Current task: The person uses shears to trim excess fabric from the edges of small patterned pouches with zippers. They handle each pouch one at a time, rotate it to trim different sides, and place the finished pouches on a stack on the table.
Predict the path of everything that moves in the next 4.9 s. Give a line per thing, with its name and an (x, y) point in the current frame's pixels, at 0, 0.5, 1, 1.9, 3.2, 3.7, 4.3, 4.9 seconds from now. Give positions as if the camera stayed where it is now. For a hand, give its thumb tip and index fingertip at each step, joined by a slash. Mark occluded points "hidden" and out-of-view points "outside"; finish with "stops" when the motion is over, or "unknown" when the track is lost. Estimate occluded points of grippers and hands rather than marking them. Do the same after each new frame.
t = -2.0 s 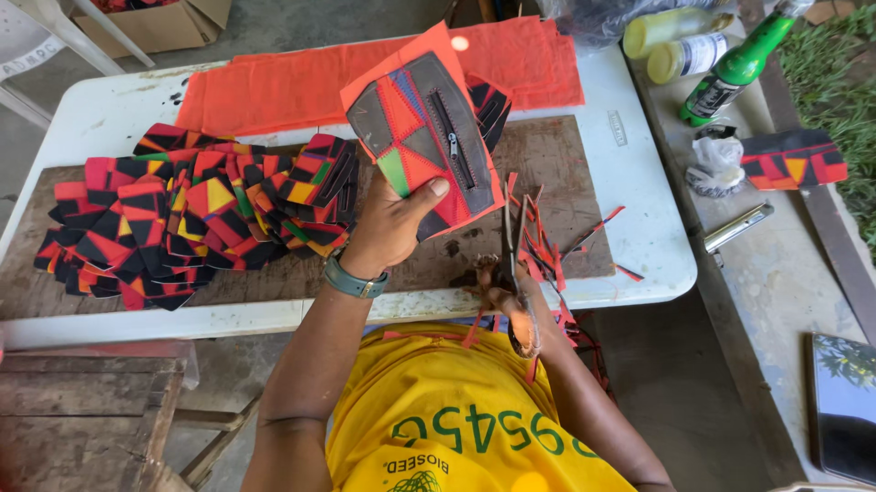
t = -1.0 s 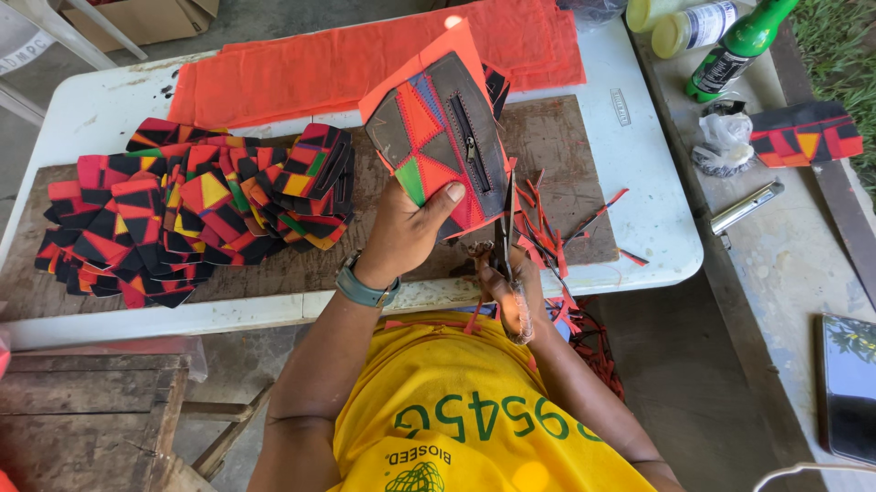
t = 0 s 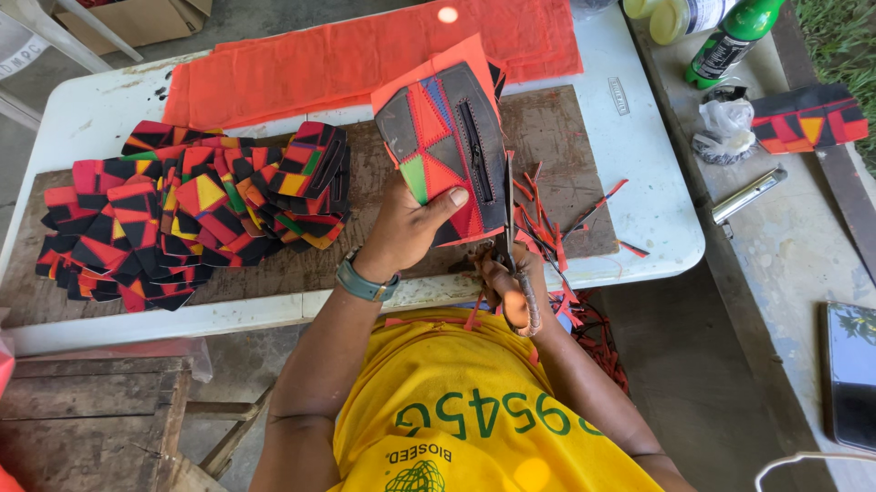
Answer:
large metal shears with wrapped handles: (509, 243) (510, 242) (510, 248) (517, 240) (599, 191) (508, 233) (498, 232) (512, 228)
grey and red patchwork zipper pouch: (442, 145) (453, 168) (455, 175) (472, 214) (497, 217) (413, 155) (413, 162) (402, 155)
left hand: (464, 191)/(463, 174) (470, 212)/(473, 193) (453, 194)/(458, 190) (463, 214)/(470, 192) (436, 242)/(483, 172) (464, 169)/(464, 145) (464, 174)/(462, 151) (453, 169)/(445, 144)
right hand: (486, 263)/(476, 263) (482, 257)/(482, 259) (484, 263)/(482, 276) (485, 255)/(481, 248) (549, 214)/(535, 190) (486, 259)/(478, 233) (479, 259)/(475, 234) (494, 253)/(471, 247)

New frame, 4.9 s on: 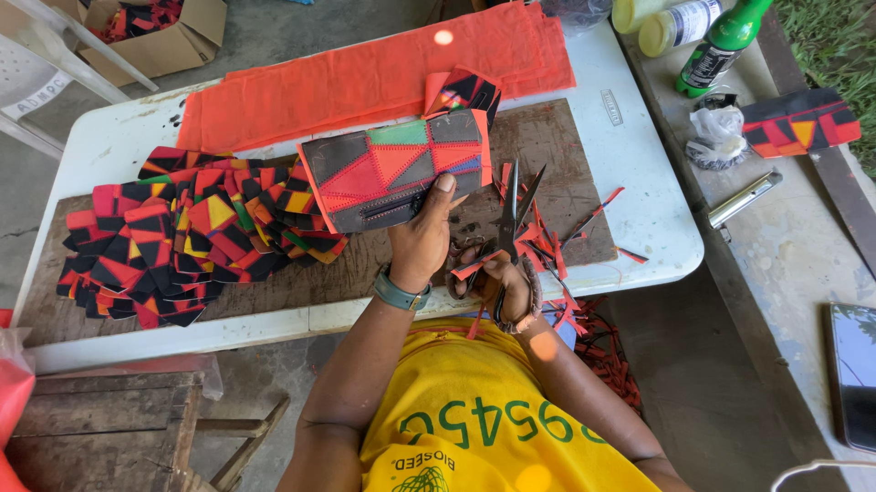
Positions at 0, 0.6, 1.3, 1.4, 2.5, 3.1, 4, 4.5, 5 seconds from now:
large metal shears with wrapped handles: (508, 236) (510, 236) (479, 245) (482, 239) (496, 236) (504, 232) (486, 248) (497, 246) (503, 242)
grey and red patchwork zipper pouch: (396, 169) (386, 166) (391, 166) (398, 170) (421, 195) (420, 200) (395, 142) (417, 149) (418, 151)
left hand: (445, 181)/(437, 158) (433, 179)/(421, 155) (438, 180)/(431, 155) (446, 180)/(442, 160) (464, 206)/(466, 192) (461, 220)/(459, 202) (420, 186)/(419, 156) (435, 196)/(435, 165) (437, 200)/(437, 170)
right hand: (491, 261)/(469, 257) (491, 261)/(468, 256) (465, 272)/(460, 260) (464, 261)/(461, 246) (475, 251)/(469, 260) (481, 252)/(472, 251) (464, 266)/(458, 271) (477, 267)/(472, 249) (478, 268)/(476, 248)

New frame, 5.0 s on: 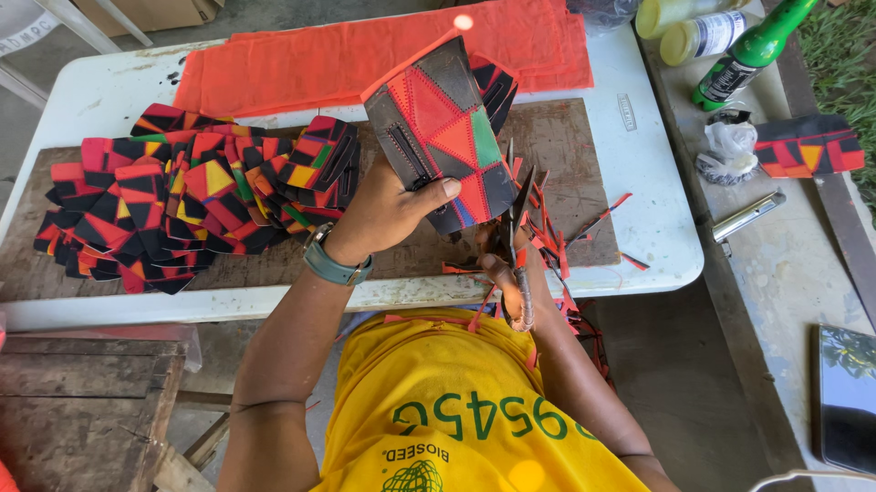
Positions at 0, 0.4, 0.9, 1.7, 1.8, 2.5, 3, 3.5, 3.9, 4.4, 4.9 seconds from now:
large metal shears with wrapped handles: (512, 236) (508, 239) (506, 239) (514, 244) (512, 244) (518, 236) (513, 245) (517, 239) (520, 228) (549, 219) (600, 200)
grey and red patchwork zipper pouch: (441, 134) (437, 136) (454, 126) (468, 159) (466, 160) (471, 192) (467, 195) (475, 221) (474, 231) (451, 269) (462, 177)
left hand: (455, 186)/(458, 156) (452, 187)/(452, 157) (455, 174)/(461, 146) (469, 191)/(475, 177) (470, 194)/(474, 178) (475, 221)/(478, 207) (475, 204)/(478, 196) (476, 211)/(484, 189) (477, 222)/(484, 204) (470, 248)/(492, 211) (492, 184)/(500, 187)
right hand: (485, 260)/(484, 240) (486, 257)/(484, 256) (482, 259)/(476, 269) (491, 264)/(482, 262) (487, 261)/(479, 264) (484, 253)/(489, 230) (481, 257)/(478, 258) (479, 250)/(472, 228) (488, 247)/(479, 235) (521, 249)/(505, 249) (522, 222)/(532, 212)

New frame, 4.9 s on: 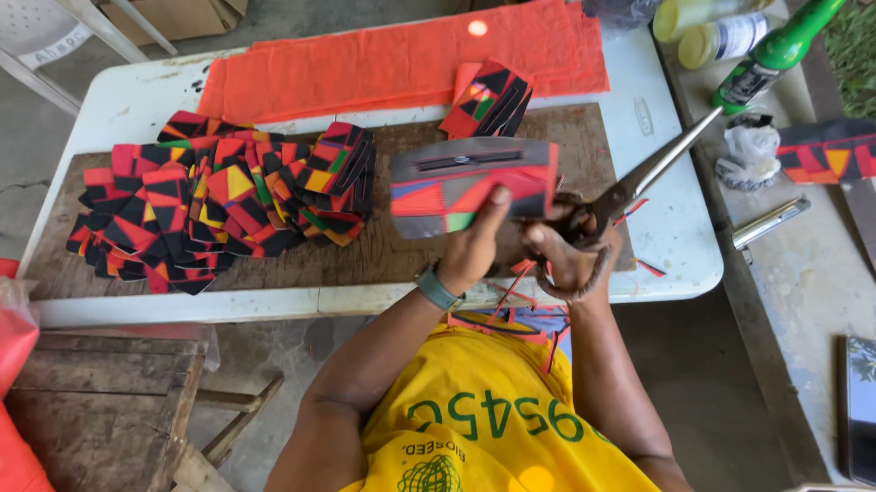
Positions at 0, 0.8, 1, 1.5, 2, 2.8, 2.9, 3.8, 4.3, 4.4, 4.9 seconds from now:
large metal shears with wrapped handles: (609, 205) (518, 231) (523, 228) (522, 227) (530, 225) (521, 222) (521, 220) (540, 215) (550, 203) (557, 204) (570, 205)
grey and red patchwork zipper pouch: (472, 184) (452, 172) (455, 171) (456, 152) (464, 179) (455, 186) (453, 188) (377, 182) stops
orange and dark patchwork zipper pouch: (487, 102) (487, 102) (487, 102) (487, 102) (487, 102) (487, 102) (487, 102) (486, 110) (474, 108) (481, 121) (462, 150)
left hand: (501, 190)/(509, 194) (507, 182)/(501, 180) (508, 186)/(507, 179) (496, 177)/(494, 156) (504, 194)/(503, 189) (498, 200)/(492, 183) (499, 205)/(495, 185) (475, 120)/(443, 116) (462, 141)/(448, 136) (463, 165)/(454, 159) (484, 205)/(477, 164)
right hand: (531, 228)/(541, 217) (492, 247)/(494, 240) (497, 242)/(496, 246) (499, 251)/(493, 261) (503, 241)/(502, 240) (496, 238)/(490, 254) (497, 239)/(494, 253) (516, 228)/(511, 246) (526, 207)/(523, 221) (524, 209)/(520, 218) (522, 225)/(523, 228)

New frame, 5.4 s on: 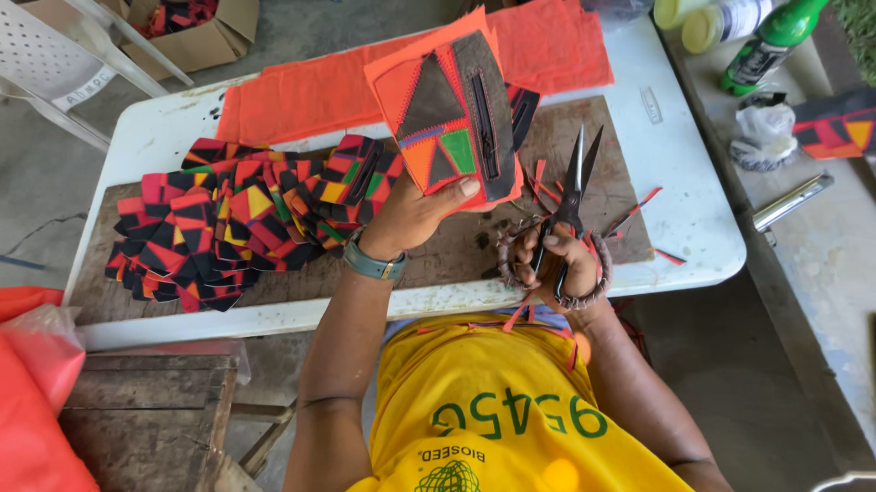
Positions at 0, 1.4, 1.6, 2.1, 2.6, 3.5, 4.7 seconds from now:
large metal shears with wrapped handles: (567, 219) (515, 232) (515, 233) (518, 238) (528, 238) (543, 237) (541, 238)
orange and dark patchwork zipper pouch: (445, 116) (447, 109) (444, 116) (454, 132) (461, 132) (490, 171) (491, 194)
left hand: (473, 185)/(474, 147) (481, 173)/(480, 144) (464, 159)/(463, 120) (473, 168)/(475, 148) (479, 169)/(482, 143) (500, 201)/(502, 173) (489, 189)/(493, 174)
right hand: (555, 242)/(535, 243) (496, 250)/(490, 255) (491, 251)/(493, 263) (495, 257)/(495, 255) (503, 257)/(490, 256) (510, 250)/(508, 251) (510, 254)/(505, 253)

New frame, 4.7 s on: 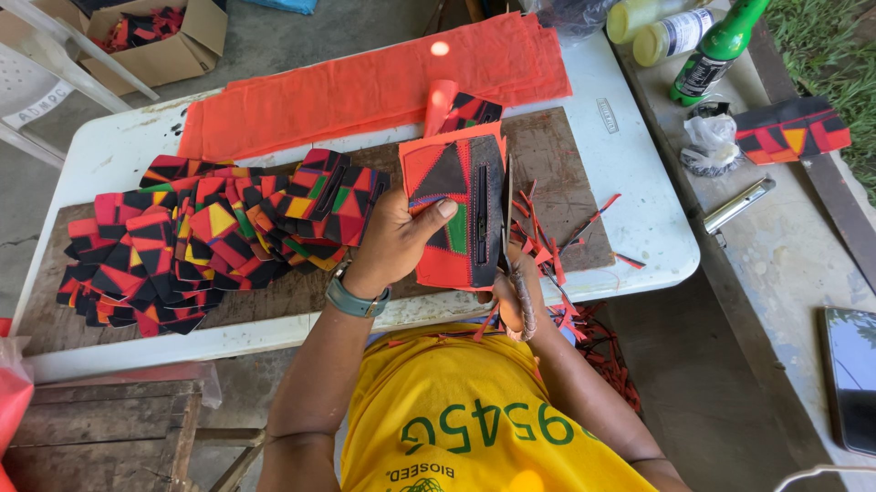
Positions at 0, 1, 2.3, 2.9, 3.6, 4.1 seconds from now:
orange and dark patchwork zipper pouch: (456, 208) (460, 231) (410, 176) (416, 175) (432, 201) (441, 212)
left hand: (452, 203)/(456, 188) (457, 225)/(466, 207) (451, 184)/(452, 163) (456, 184)/(460, 166) (469, 213)/(474, 213) (479, 229)/(483, 223)

